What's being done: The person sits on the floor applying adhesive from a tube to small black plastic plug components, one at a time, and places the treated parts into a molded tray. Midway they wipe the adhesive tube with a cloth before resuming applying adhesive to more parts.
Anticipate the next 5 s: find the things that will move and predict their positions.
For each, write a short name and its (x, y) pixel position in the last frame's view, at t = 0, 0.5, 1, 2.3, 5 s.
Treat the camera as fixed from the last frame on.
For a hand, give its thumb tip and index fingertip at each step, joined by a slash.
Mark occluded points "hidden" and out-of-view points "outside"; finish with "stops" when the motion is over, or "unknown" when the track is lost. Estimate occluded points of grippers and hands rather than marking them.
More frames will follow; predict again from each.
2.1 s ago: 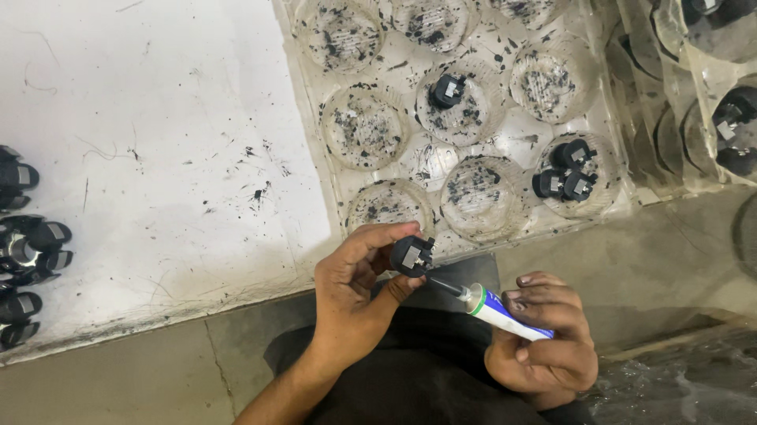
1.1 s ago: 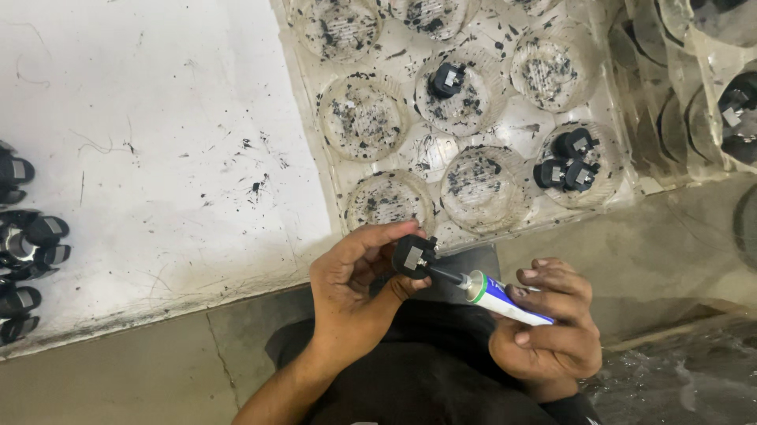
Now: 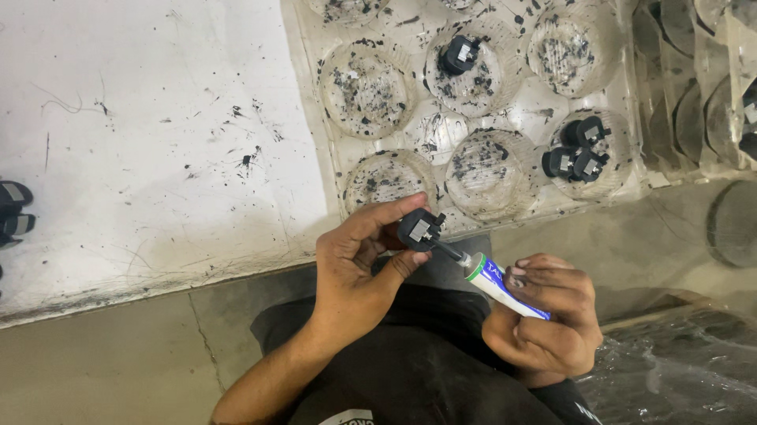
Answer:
small black plastic plug component: (419, 230) (414, 226) (428, 258) hidden hidden
white and blue adhesive tube: (493, 282) (490, 278) (495, 283) (499, 206) (244, 324)
left hand: (425, 256)/(419, 200) (420, 248)/(414, 196) (426, 281)/(430, 233) unknown
right hand: (503, 291)/(528, 321) (499, 285)/(525, 317) (500, 297)/(528, 328) (495, 208)/(517, 235) (238, 340)/(279, 348)

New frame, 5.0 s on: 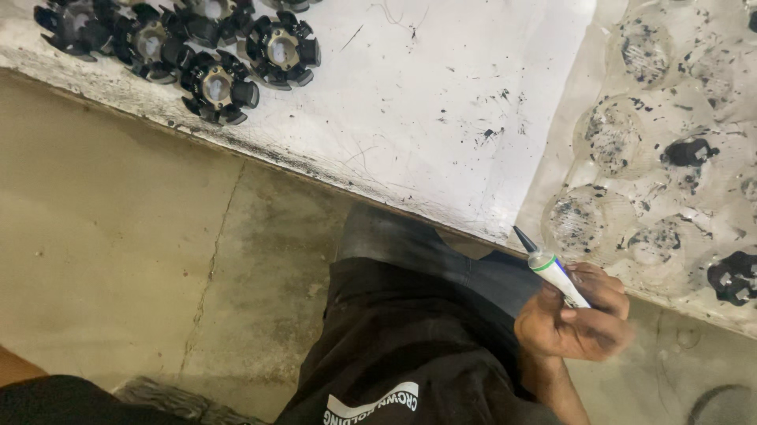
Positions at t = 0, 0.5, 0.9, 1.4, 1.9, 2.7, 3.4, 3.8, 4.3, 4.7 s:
white and blue adhesive tube: (555, 275) (601, 334) (645, 385) (641, 334) (622, 317) (568, 270) (554, 280) (565, 283) (553, 277) (546, 272)
stained white ribbed cloth: hidden hidden hidden (589, 144) (588, 141) (578, 178) (583, 194) (598, 208) (599, 210) (591, 200)
right hand: (553, 284)/(579, 308) (603, 343)/(625, 373) (647, 397)/outside (646, 347)/(665, 370) (620, 323)/(649, 349) (570, 284)/(599, 293) (543, 289)/(570, 286) (557, 293)/(606, 289) (564, 295)/(593, 283) (563, 296)/(587, 281)

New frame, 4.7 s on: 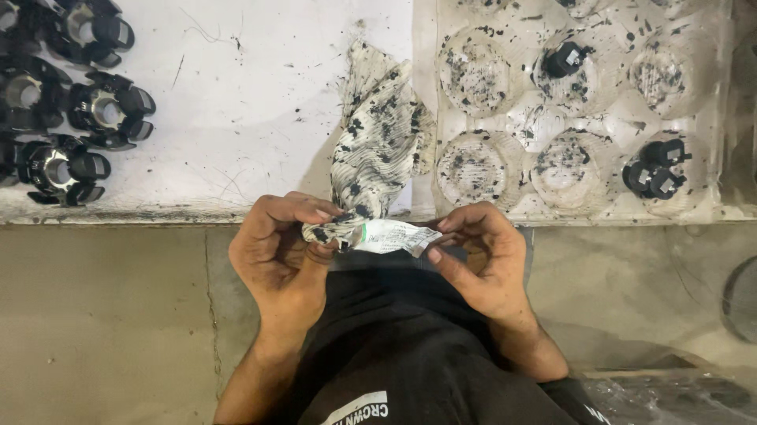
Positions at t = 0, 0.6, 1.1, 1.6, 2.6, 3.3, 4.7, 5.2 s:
white and blue adhesive tube: (383, 236) (431, 209) (437, 212) (427, 220) (434, 202) (417, 214) (424, 227) (441, 229)
stained white ribbed cloth: (374, 148) (393, 167) (394, 173) (384, 167) (396, 171) (402, 158) (408, 184) (416, 183)
left hand: (331, 229)/(316, 221) (374, 268)/(392, 271) (393, 275)/(412, 283) (368, 261)/(370, 262) (414, 292)/(422, 290) (372, 250)/(357, 244) (372, 277)/(373, 284) (393, 276)/(394, 281)
right hand: (434, 250)/(450, 226) (441, 205)/(443, 184) (447, 201)/(452, 190) (453, 207)/(451, 191) (444, 192)/(464, 181) (445, 211)/(461, 196) (436, 216)/(469, 204) (451, 224)/(483, 201)

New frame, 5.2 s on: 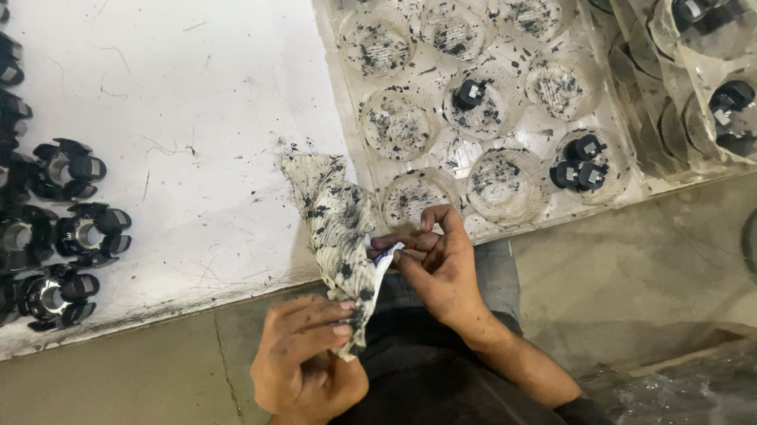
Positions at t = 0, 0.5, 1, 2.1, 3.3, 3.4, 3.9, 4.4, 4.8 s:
white and blue adhesive tube: (381, 268) (368, 300) (363, 282) (382, 285) (377, 238) (372, 241) (357, 264) (367, 267) (363, 278)
stained white ribbed cloth: (338, 236) (336, 222) (334, 218) (340, 216) (347, 189) (342, 195) (307, 224) stops
left hand: (339, 322)/(333, 327) (325, 295)/(306, 284) (322, 266)/(309, 254) (336, 272)/(324, 258) (320, 241)/(308, 221) (303, 249)/(302, 235) (248, 260)/(266, 266) (238, 260)/(256, 265) (234, 266)/(250, 269)
right hand: (399, 259)/(421, 232) (389, 323)/(379, 301) (380, 304)/(385, 285) (394, 303)/(395, 294) (409, 235)/(410, 234) (406, 239)/(406, 235) (401, 231)/(407, 233) (413, 222)/(405, 222) (402, 245)/(401, 244)

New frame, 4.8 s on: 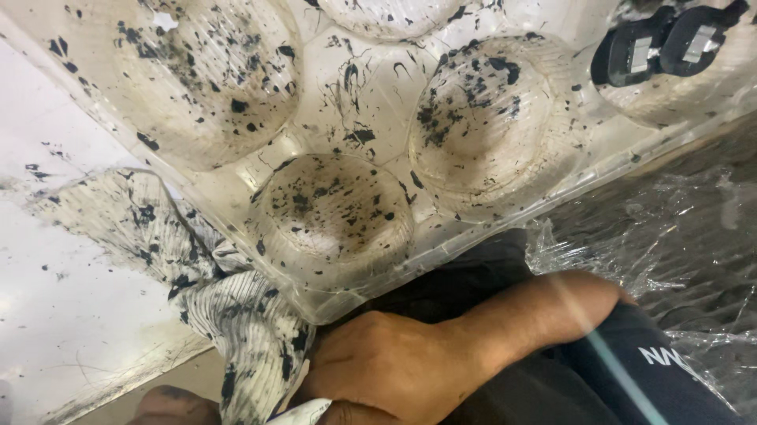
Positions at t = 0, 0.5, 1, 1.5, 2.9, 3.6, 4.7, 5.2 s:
white and blue adhesive tube: (300, 414) (277, 421) outside outside outside outside outside outside
stained white ribbed cloth: (211, 289) (209, 290) (205, 310) (122, 422) outside outside outside outside
left hand: outside outside outside/(124, 421) outside outside outside outside outside
right hand: (332, 423)/(332, 400) outside/(319, 392) outside outside outside outside outside outside

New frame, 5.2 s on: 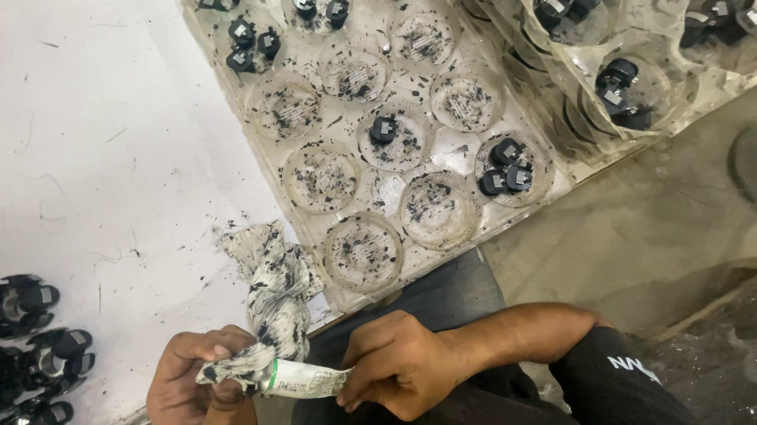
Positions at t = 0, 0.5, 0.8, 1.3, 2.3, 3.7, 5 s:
white and blue adhesive tube: (298, 379) (296, 366) (302, 366) (314, 350) (339, 369) (316, 353) (314, 340)
stained white ribbed cloth: (274, 295) (278, 293) (279, 291) (283, 285) (297, 274) (284, 286) (263, 289)
left hand: (236, 366)/(225, 350) (231, 365)/(215, 356) (232, 368)/(213, 356) (235, 368)/(237, 349) (290, 336)/(290, 320) (261, 357)/(240, 343) (263, 361)/(238, 358)
right hand: (353, 398)/(348, 400) (359, 365)/(364, 362) (373, 355)/(387, 347) (362, 335)/(389, 316) (391, 394)/(387, 389) (359, 391)/(344, 350) (322, 346)/(327, 338)

